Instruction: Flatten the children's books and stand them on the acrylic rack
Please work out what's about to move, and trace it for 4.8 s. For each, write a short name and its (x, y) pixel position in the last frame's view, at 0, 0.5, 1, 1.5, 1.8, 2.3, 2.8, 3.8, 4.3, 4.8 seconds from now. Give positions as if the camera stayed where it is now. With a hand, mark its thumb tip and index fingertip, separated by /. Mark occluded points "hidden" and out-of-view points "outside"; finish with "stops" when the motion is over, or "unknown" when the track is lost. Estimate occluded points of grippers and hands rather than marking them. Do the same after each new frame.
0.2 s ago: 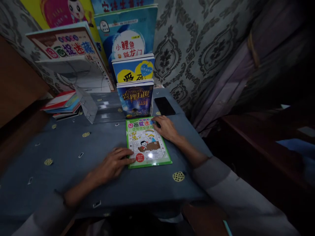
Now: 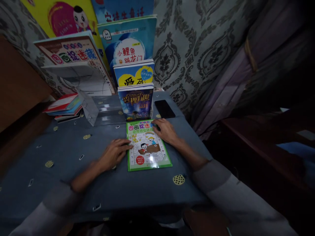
green picture book: (147, 144) (146, 145) (146, 145) (147, 144) (147, 143) (144, 148) (135, 149) (85, 68) (93, 70) (99, 77)
left hand: (126, 150)/(134, 147) (127, 135)/(131, 130) (127, 134)/(131, 130) (127, 135)/(131, 130) (127, 135)/(131, 130) (128, 137)/(129, 130) (110, 137)/(109, 124) (15, 55)/(20, 48) (45, 57)/(52, 52) (64, 65)/(60, 63)
right hand: (154, 127)/(150, 124) (152, 128)/(150, 125) (151, 128)/(149, 124) (151, 128)/(149, 124) (150, 131)/(148, 125) (150, 144)/(148, 134) (142, 140)/(144, 140) (79, 51)/(66, 37) (94, 56)/(85, 50) (104, 63)/(98, 56)

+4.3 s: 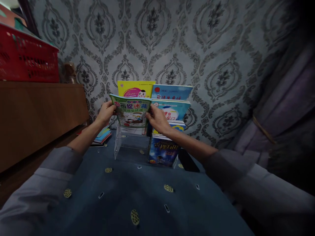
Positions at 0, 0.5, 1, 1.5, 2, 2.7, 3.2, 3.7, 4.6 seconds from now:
red picture book: (94, 129) (94, 129) (94, 129) (94, 129) (94, 129) (95, 128) (96, 128) (95, 129) (112, 231)
left hand: (117, 108)/(121, 105) (120, 110)/(117, 108) (120, 111)/(121, 109) (120, 112)/(117, 100) (119, 109)/(121, 94) (116, 110)/(119, 95) (94, 138)/(96, 134) (93, 138)/(94, 137) (94, 205)/(94, 201)
right hand: (147, 113)/(142, 108) (150, 117)/(146, 111) (148, 118)/(146, 116) (146, 119)/(145, 117) (146, 118)/(145, 116) (137, 163)/(129, 156) (136, 188)/(130, 182) (137, 186)/(131, 183) (139, 209)/(132, 206)

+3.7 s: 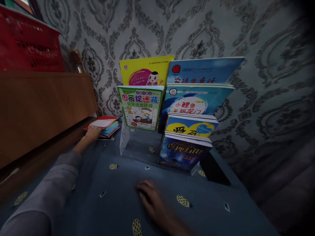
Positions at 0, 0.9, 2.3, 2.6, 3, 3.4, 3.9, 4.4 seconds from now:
red picture book: (101, 123) outside (155, 226) (157, 223) stops
left hand: (99, 132)/(101, 131) (93, 206)/(95, 200) (145, 196)/(144, 193) (141, 190)/(142, 183) (140, 188)/(144, 177) (143, 188)/(147, 177) (152, 189)/(153, 179) (163, 193)/(164, 182)
right hand: (141, 193)/(134, 188) (141, 225)/(133, 219) (178, 204)/(172, 205) (178, 207)/(170, 198) (178, 208)/(170, 199) (178, 210)/(170, 198) stops

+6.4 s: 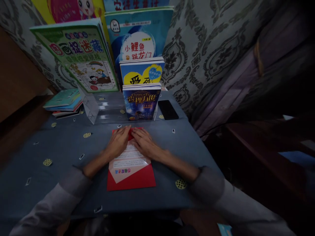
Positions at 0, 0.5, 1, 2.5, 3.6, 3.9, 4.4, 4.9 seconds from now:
left hand: (127, 136)/(132, 126) (120, 136)/(125, 127) (133, 135)/(139, 129) (142, 150)/(151, 147) (142, 182)/(156, 175) (142, 192)/(157, 183) (145, 207)/(150, 189) (123, 211)/(129, 192)
right hand: (132, 141)/(128, 133) (131, 140)/(130, 131) (141, 141)/(137, 132) (147, 167)/(140, 157) (156, 210)/(145, 193) (159, 216)/(146, 203) stops

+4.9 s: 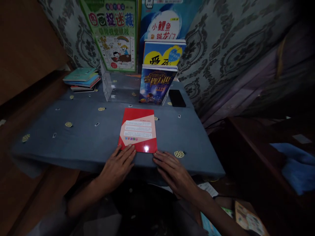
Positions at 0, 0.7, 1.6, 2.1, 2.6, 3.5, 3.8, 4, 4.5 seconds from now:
red picture book: (138, 129) (138, 134) (140, 136) (141, 122) (145, 117) (132, 127) stops
left hand: (132, 162)/(138, 152) (125, 166)/(130, 152) (125, 143)/(127, 135) (119, 114)/(124, 117) (134, 93)/(134, 105) (151, 125)/(149, 121) (145, 124)/(142, 117) (134, 119)/(131, 117) (158, 126)/(155, 121)
right hand: (160, 168)/(150, 159) (146, 153)/(147, 135) (155, 152)/(150, 140) (153, 127)/(148, 122) (162, 104)/(159, 103) (161, 118)/(163, 120) (164, 116)/(162, 115) (163, 114)/(163, 114) (163, 112)/(162, 114)

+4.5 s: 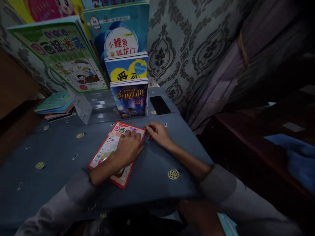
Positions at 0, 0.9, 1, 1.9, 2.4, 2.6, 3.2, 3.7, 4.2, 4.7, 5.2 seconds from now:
red picture book: (118, 152) (115, 151) (116, 151) (115, 153) (115, 152) (115, 152) (115, 150) (115, 151) (113, 150) (116, 146) (115, 145)
left hand: (143, 145)/(139, 139) (142, 144)/(138, 144) (136, 137)/(134, 138) (124, 130)/(127, 125) (127, 131)/(132, 127) (130, 134)/(136, 129) (140, 143)/(148, 140) (143, 147)/(149, 141) (142, 139)/(144, 132) (131, 128)/(137, 123) (131, 127)/(135, 123)
right hand: (145, 127)/(145, 129) (145, 130)/(144, 134) (145, 130)/(144, 134) (146, 131)/(146, 137) (146, 131)/(145, 136) (146, 130)/(146, 137) (145, 128)/(148, 135) (146, 127)/(148, 135) (147, 126)/(148, 134) (128, 162)/(124, 156) (125, 177)/(120, 171)

